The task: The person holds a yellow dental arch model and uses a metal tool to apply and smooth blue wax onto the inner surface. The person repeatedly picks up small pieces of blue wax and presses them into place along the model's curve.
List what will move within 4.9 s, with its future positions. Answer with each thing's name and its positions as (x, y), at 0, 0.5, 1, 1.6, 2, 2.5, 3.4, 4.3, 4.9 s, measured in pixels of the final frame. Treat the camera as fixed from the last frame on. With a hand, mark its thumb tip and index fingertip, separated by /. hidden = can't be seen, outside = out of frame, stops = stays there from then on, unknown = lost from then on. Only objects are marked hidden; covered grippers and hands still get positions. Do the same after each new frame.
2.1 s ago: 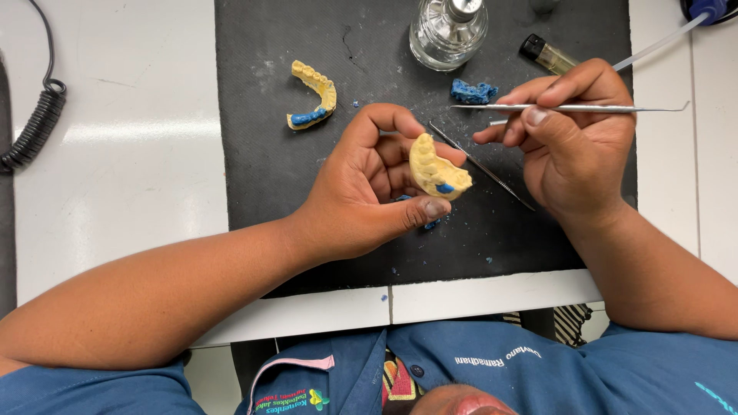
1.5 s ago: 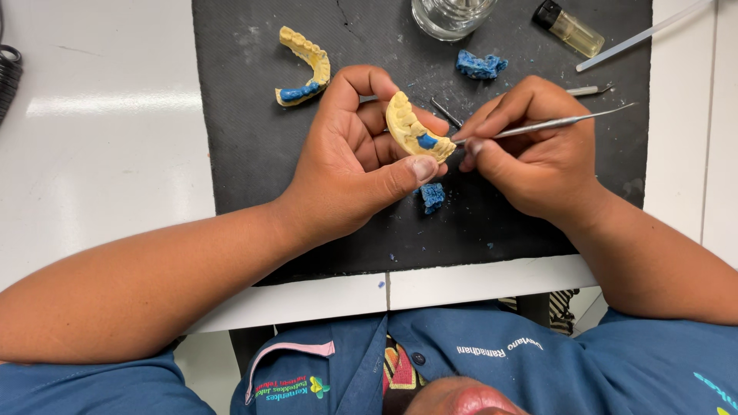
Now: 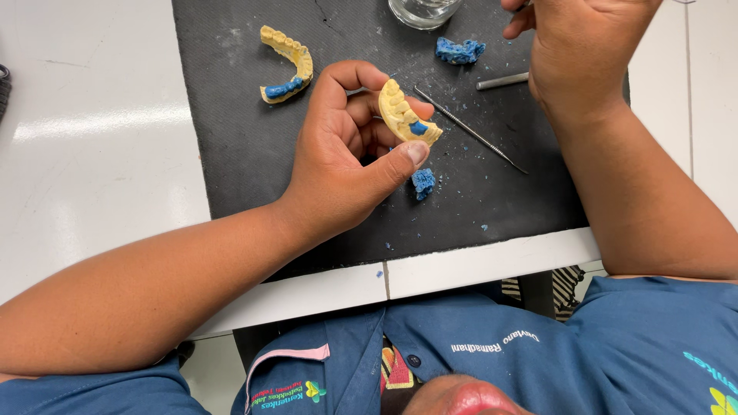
yellow full dental arch model with blue wax spot: (406, 115) (405, 110) (408, 116) (416, 118) (419, 120) (419, 121) (422, 124) (426, 153) (427, 145)
double-ended metal wax tool with hooked tips: (593, 29) outside (595, 23) (576, 134) (570, 146) (569, 148) (571, 148) (569, 182) (562, 170)
left hand: (417, 150)/(386, 94) (417, 143)/(387, 79) (419, 148)/(390, 86) (424, 154)/(394, 95) (427, 156)/(395, 99) (427, 158)/(396, 100) (430, 161)/(398, 100) (427, 177)/(394, 131) (430, 174)/(396, 125)
right hand: outside outside (551, 26)/(555, 20) (540, 136)/(570, 122) (537, 137)/(555, 140) (536, 141)/(546, 145) (543, 142)/(564, 136) (541, 190)/(563, 181) (538, 185)/(554, 166)

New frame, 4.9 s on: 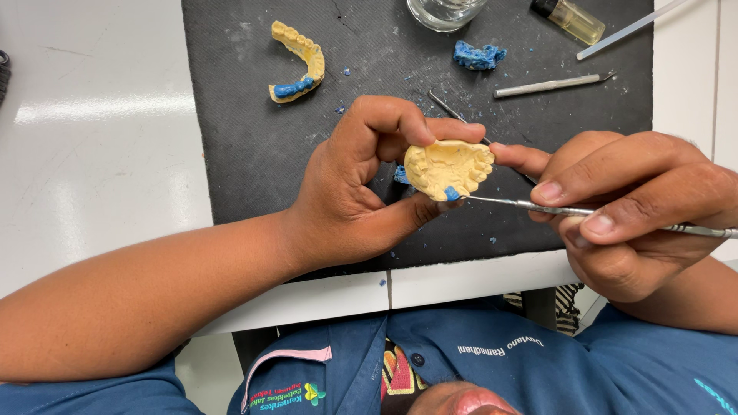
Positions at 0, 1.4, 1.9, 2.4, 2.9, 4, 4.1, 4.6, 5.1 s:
yellow full dental arch model with blue wax spot: (449, 169) (451, 170) (451, 169) (450, 171) (417, 116) (420, 126) (419, 127) (418, 130) (423, 139)
double-ended metal wax tool with hooked tips: (611, 217) (580, 79) (574, 84) (567, 87) (558, 106) (539, 112) (537, 108) (618, 48) hidden
left hand: (449, 199)/(415, 147) (460, 213)/(417, 143) (462, 214)/(420, 144) (460, 215)/(419, 146) (433, 160)/(384, 101) (436, 162)/(390, 107) (435, 162)/(390, 107) (434, 167)/(387, 109) (439, 177)/(395, 118)
right hand: (578, 229)/(601, 212) (539, 80)/(546, 76) (530, 86)/(535, 84) (523, 92)/(528, 87) (488, 117)/(501, 108) (475, 126)/(488, 122) (477, 122)/(489, 116) (581, 42)/(586, 40) outside

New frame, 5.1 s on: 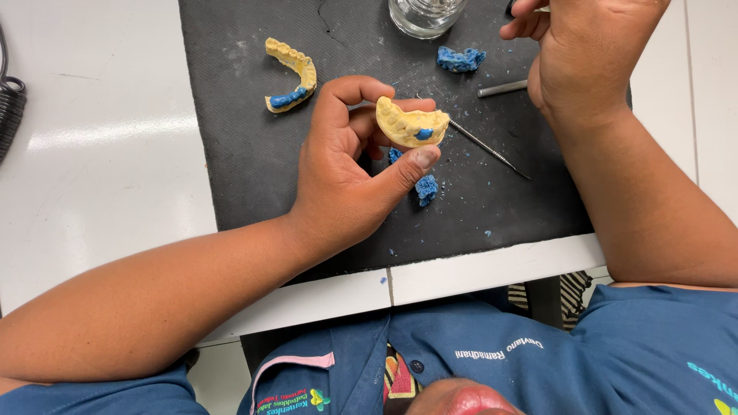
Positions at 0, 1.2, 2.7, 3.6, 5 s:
yellow full dental arch model with blue wax spot: (412, 124) (424, 131) (427, 137) (429, 139) (406, 106)
double-ended metal wax tool with hooked tips: hidden (578, 131) (583, 144) (597, 139) (518, 97)
left hand: (428, 157)/(386, 107) (431, 165)/(402, 108) (435, 173)/(407, 114) (437, 178)/(407, 118) (417, 145)/(380, 87)
right hand: outside (546, 132)/(579, 107) (544, 138)/(575, 131) (573, 131)/(603, 116) (456, 113)/(472, 107)

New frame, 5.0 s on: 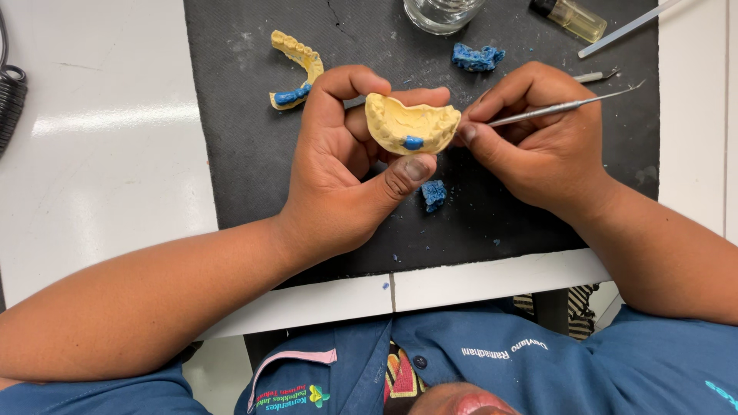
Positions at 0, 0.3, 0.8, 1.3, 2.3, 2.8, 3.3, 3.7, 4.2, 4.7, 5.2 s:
yellow full dental arch model with blue wax spot: (412, 124) (422, 133) (424, 137) (426, 140) (410, 117) (412, 115) (407, 113) (404, 115) (411, 124) (414, 130) (426, 147)
double-ended metal wax tool with hooked tips: (539, 112) (534, 119) (533, 118) (532, 122) (574, 90) (554, 95) (573, 95) (609, 88) (728, 16) outside (608, 165)
left hand: (423, 169)/(384, 101) (430, 177)/(390, 113) (433, 179)/(393, 116) (435, 181)/(396, 118) (426, 157)/(380, 94) (426, 155)/(382, 95) (422, 150)/(379, 93) (419, 151)/(377, 95) (425, 159)/(383, 102) (429, 166)/(388, 108) (435, 185)/(401, 121)
right hand: (468, 125)/(486, 120) (464, 134)/(479, 124) (462, 135)/(476, 129) (458, 141)/(475, 131) (499, 91)/(523, 88) (485, 102)/(504, 102) (496, 101)/(519, 97) (553, 81)/(577, 71) outside outside (550, 158)/(612, 127)

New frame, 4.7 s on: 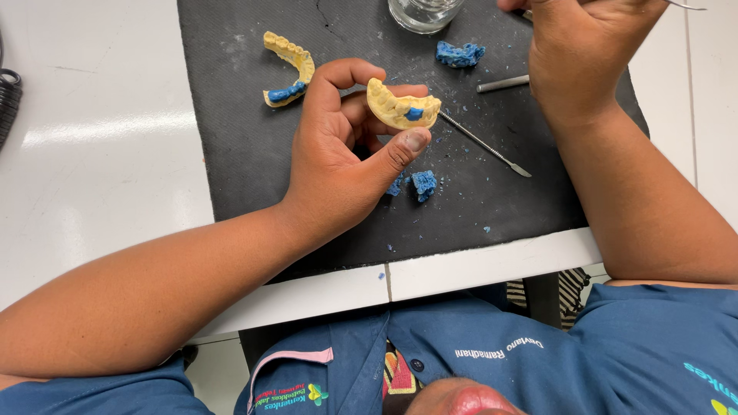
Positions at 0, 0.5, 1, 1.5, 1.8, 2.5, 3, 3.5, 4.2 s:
yellow full dental arch model with blue wax spot: (402, 107) (413, 121) (415, 120) (414, 121) (416, 121) (417, 124) (402, 102) stops
double-ended metal wax tool with hooked tips: (673, 3) (568, 121) (557, 135) (557, 138) (558, 138) (565, 141) (591, 97) (530, 115) (526, 117)
left hand: (417, 140)/(378, 89) (423, 154)/(391, 99) (424, 155)/(392, 101) (425, 156)/(394, 101) (426, 157)/(395, 101) (427, 161)/(396, 104) (415, 141)/(376, 85) (410, 135)/(371, 81) (413, 138)/(376, 85)
right hand: outside (520, 120)/(569, 89) (509, 133)/(547, 110) (505, 137)/(548, 112) (510, 136)/(545, 115) (520, 133)/(558, 115) (551, 100)/(588, 79) (466, 154)/(480, 147) (464, 156)/(477, 154)

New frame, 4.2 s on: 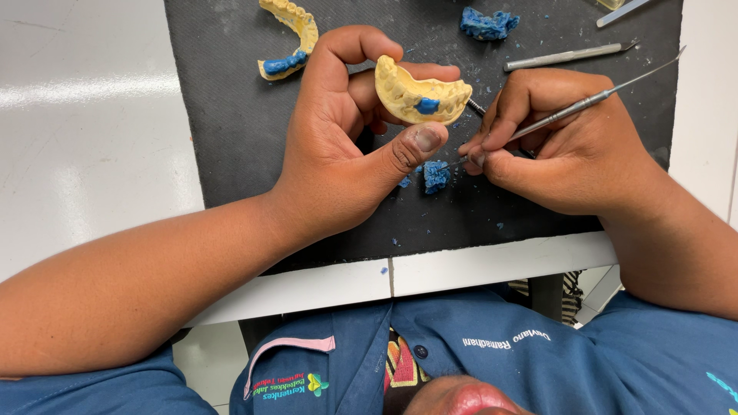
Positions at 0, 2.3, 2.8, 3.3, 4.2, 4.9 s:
yellow full dental arch model with blue wax spot: (422, 95) (411, 97) (413, 98) (416, 101) (434, 107) (437, 116)
double-ended metal wax tool with hooked tips: (562, 114) hidden hidden hidden (609, 124) (625, 136)
small squarish blue wax chunk: (436, 175) (419, 161) stops
left hand: (433, 138)/(392, 72) (425, 134)/(383, 75) (428, 136)/(385, 77) (432, 137)/(390, 78) (443, 150)/(408, 79) (448, 163)/(412, 85)

